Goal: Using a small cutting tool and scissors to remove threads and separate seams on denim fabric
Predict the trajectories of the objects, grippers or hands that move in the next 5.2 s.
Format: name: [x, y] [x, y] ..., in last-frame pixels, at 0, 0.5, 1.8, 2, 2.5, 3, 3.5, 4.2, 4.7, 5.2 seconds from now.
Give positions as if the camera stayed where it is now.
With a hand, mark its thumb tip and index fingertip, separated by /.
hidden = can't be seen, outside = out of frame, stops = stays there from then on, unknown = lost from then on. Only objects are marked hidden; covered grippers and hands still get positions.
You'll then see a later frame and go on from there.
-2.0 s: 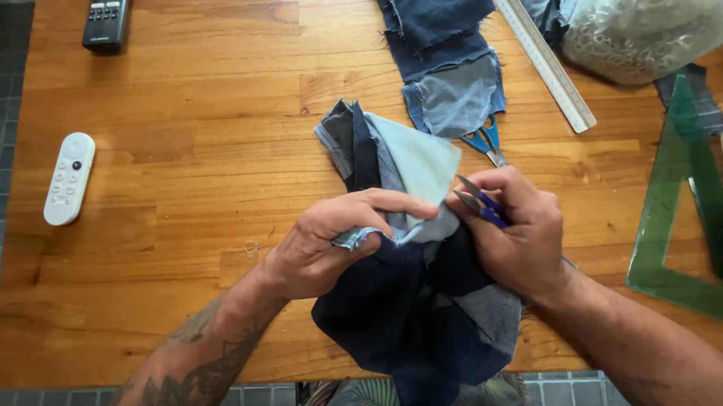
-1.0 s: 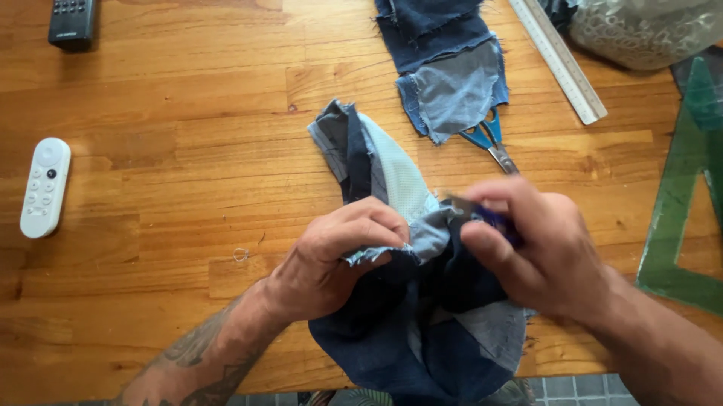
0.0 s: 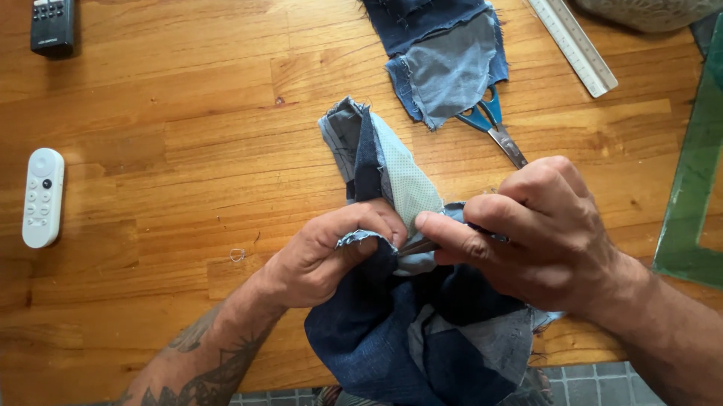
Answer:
patchwork denim garment: [409, 291] [409, 292] [399, 289] [397, 272] [368, 254] [389, 236] [403, 250] [390, 271] [370, 263] [384, 264]
small purple thread snips: [435, 244] [433, 246] [426, 237] [425, 235] [393, 198] [438, 159] [436, 167] [442, 198] [434, 273] [458, 246]
left hand: [372, 241]/[394, 246] [377, 244]/[397, 249] [381, 242]/[400, 248] [387, 233]/[402, 235] [337, 206]/[359, 220] [336, 203]/[356, 196] [372, 202]/[379, 195] [361, 251]/[357, 224] [308, 227]/[321, 237] [379, 248]/[363, 226]
right hand: [438, 238]/[422, 225] [441, 243]/[424, 227] [440, 257]/[422, 224] [439, 241]/[421, 215] [407, 202]/[391, 183] [404, 181]/[404, 176] [405, 191]/[418, 187] [400, 219]/[405, 175] [410, 229]/[441, 226] [422, 213]/[418, 196]

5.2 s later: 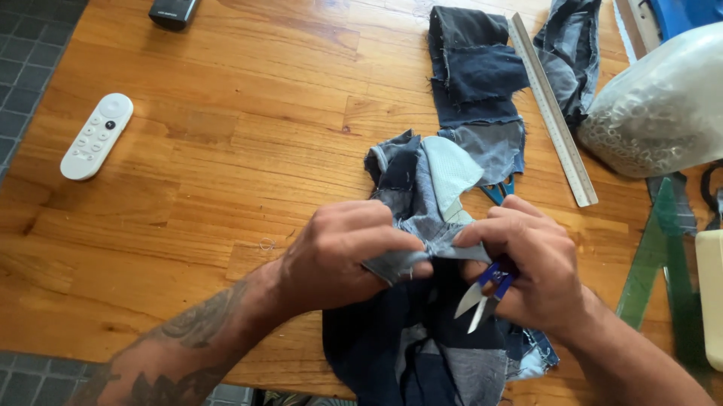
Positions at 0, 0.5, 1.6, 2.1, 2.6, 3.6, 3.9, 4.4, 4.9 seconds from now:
small purple thread snips: [488, 288] [503, 250] [460, 229] [480, 258] [458, 350] [464, 336] [472, 340] [460, 354] [478, 322]
left hand: [428, 271]/[417, 250] [412, 232]/[413, 242] [395, 210]/[408, 218] [416, 269]/[422, 251] [397, 265]/[400, 265] [407, 273]/[418, 274] [405, 279]/[404, 270] [413, 265]/[411, 272] [401, 276]/[402, 275]
right hand: [466, 254]/[462, 240] [461, 243]/[485, 243] [463, 246]/[453, 232] [440, 266]/[434, 253] [450, 299]/[438, 282] [456, 284]/[453, 269] [444, 285]/[445, 271] [443, 296]/[428, 276] [460, 291]/[430, 256]

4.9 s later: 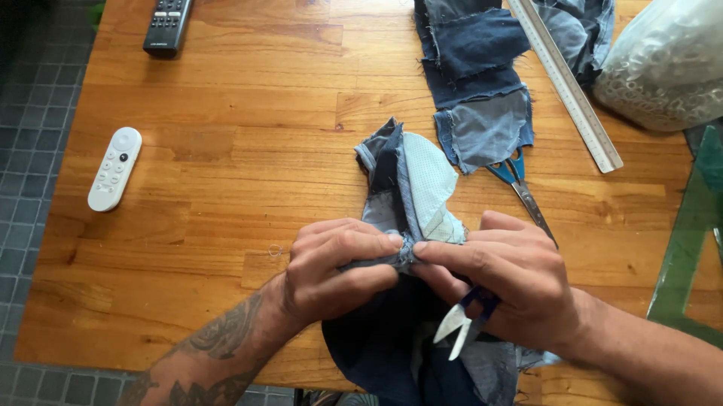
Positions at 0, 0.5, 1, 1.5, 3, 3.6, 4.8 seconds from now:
patchwork denim garment: [411, 284] [413, 282] [411, 273] [411, 280] [412, 273] [416, 264] [419, 263]
small purple thread snips: [470, 314] [458, 337] [477, 343] [471, 344] [450, 292] [449, 294] [440, 292]
left hand: [389, 273]/[393, 271] [375, 282]/[402, 264] [418, 275]/[421, 284] [382, 283]/[401, 273] [397, 278]/[379, 245] [395, 276]/[384, 265] [386, 269]/[388, 272]
right hand: [447, 284]/[418, 249] [445, 267]/[434, 256] [450, 289]/[439, 267] [443, 285]/[427, 260] [452, 322]/[460, 286] [439, 315]/[465, 305] [429, 309]/[465, 317]

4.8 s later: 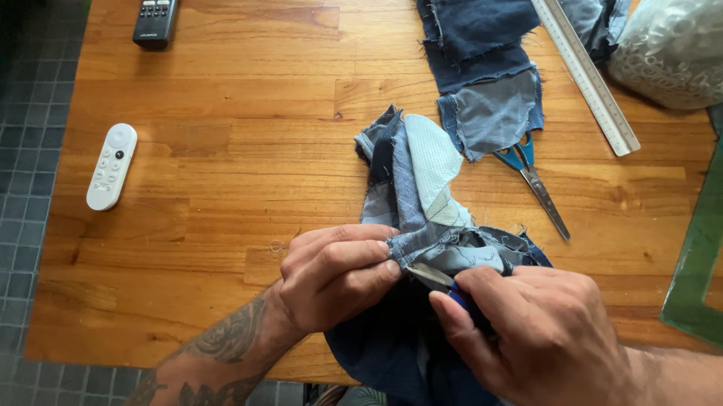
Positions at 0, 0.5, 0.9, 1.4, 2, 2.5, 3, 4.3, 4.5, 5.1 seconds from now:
patchwork denim garment: [427, 259] [428, 259] [427, 260] [425, 267] [424, 282] [425, 287] [429, 289] [428, 274] stops
small purple thread snips: [450, 289] [446, 287] [443, 282] [446, 277] [485, 255] [460, 248] [472, 216] [447, 256] [447, 257] [445, 251]
left hand: [393, 266]/[395, 269] [395, 265]/[397, 270] [396, 267]/[398, 269] [392, 267]/[396, 267] [407, 260]/[409, 253] [412, 264]/[424, 262] [409, 274]/[426, 272] [406, 277]/[414, 262] [406, 278]/[414, 261] [400, 273]/[416, 257]
right hand: [439, 306]/[476, 314] [436, 301]/[472, 315] [435, 297]/[470, 313] [440, 294]/[462, 301] [452, 275]/[466, 228] [450, 268]/[448, 260] [457, 238]/[467, 251] [453, 274]/[487, 306] [450, 275]/[474, 304] [450, 266]/[480, 305]

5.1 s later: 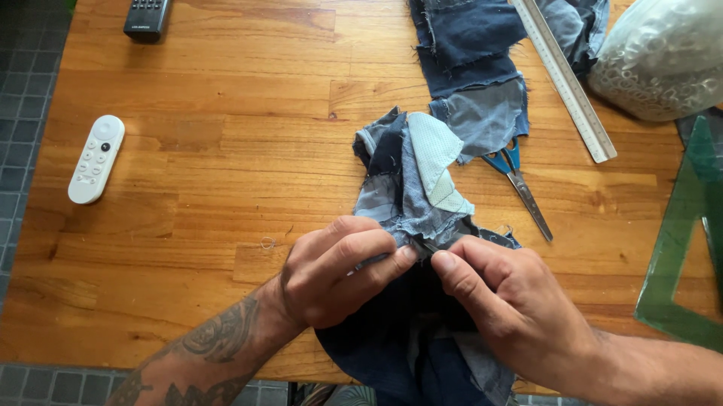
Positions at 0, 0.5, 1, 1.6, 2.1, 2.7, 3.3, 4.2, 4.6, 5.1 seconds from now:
patchwork denim garment: [418, 271] [419, 270] [413, 279] [412, 273] [424, 281] [421, 272] [438, 282] [451, 285] stops
small purple thread snips: [435, 248] [436, 245] [456, 249] [505, 184] [478, 206] [447, 256] [451, 262] [448, 258] [444, 261] [454, 268]
left hand: [393, 267]/[408, 252] [391, 263]/[402, 252] [400, 238]/[407, 229] [388, 212]/[384, 232] [415, 283]/[397, 283] [412, 266]/[403, 262] [422, 286]/[404, 278] [424, 297]/[405, 289] [428, 298]/[410, 294] [429, 296]/[410, 292]
right hand: [439, 263]/[467, 301] [447, 260]/[466, 301] [446, 251]/[432, 234] [470, 206]/[461, 199] [443, 220]/[440, 216] [460, 260]/[493, 293] [465, 261]/[495, 304] [457, 258]/[494, 299] [453, 261]/[492, 299] [453, 277]/[493, 310]

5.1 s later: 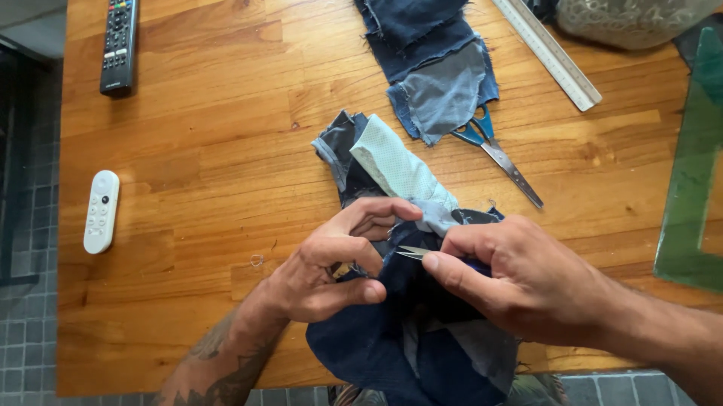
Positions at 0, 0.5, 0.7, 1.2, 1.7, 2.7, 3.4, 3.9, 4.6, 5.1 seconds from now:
patchwork denim garment: [407, 276] [404, 277] [406, 277] [392, 244] [429, 221] [376, 255] [330, 238] [341, 242] [349, 234] [323, 213]
small purple thread snips: [427, 255] [429, 258] [427, 259] [453, 273] [485, 289] outside [488, 401] [510, 381] [472, 340] [438, 353]
left hand: [379, 293]/[372, 289] [391, 299]/[382, 290] [395, 305]/[390, 293] [313, 252]/[292, 257] [393, 378]/[400, 369] [373, 268]/[283, 179] [417, 369]/[426, 323] [382, 348]/[356, 356] [373, 359]/[361, 357] [355, 310]/[364, 313]
right hand: [426, 264]/[474, 291] [428, 270]/[478, 292] [430, 271]/[476, 293] [519, 248]/[525, 193] [414, 346]/[458, 292] [438, 394]/[460, 380] [447, 381]/[488, 373] [458, 328]/[509, 372] [475, 347]/[469, 364] [444, 370]/[436, 366]

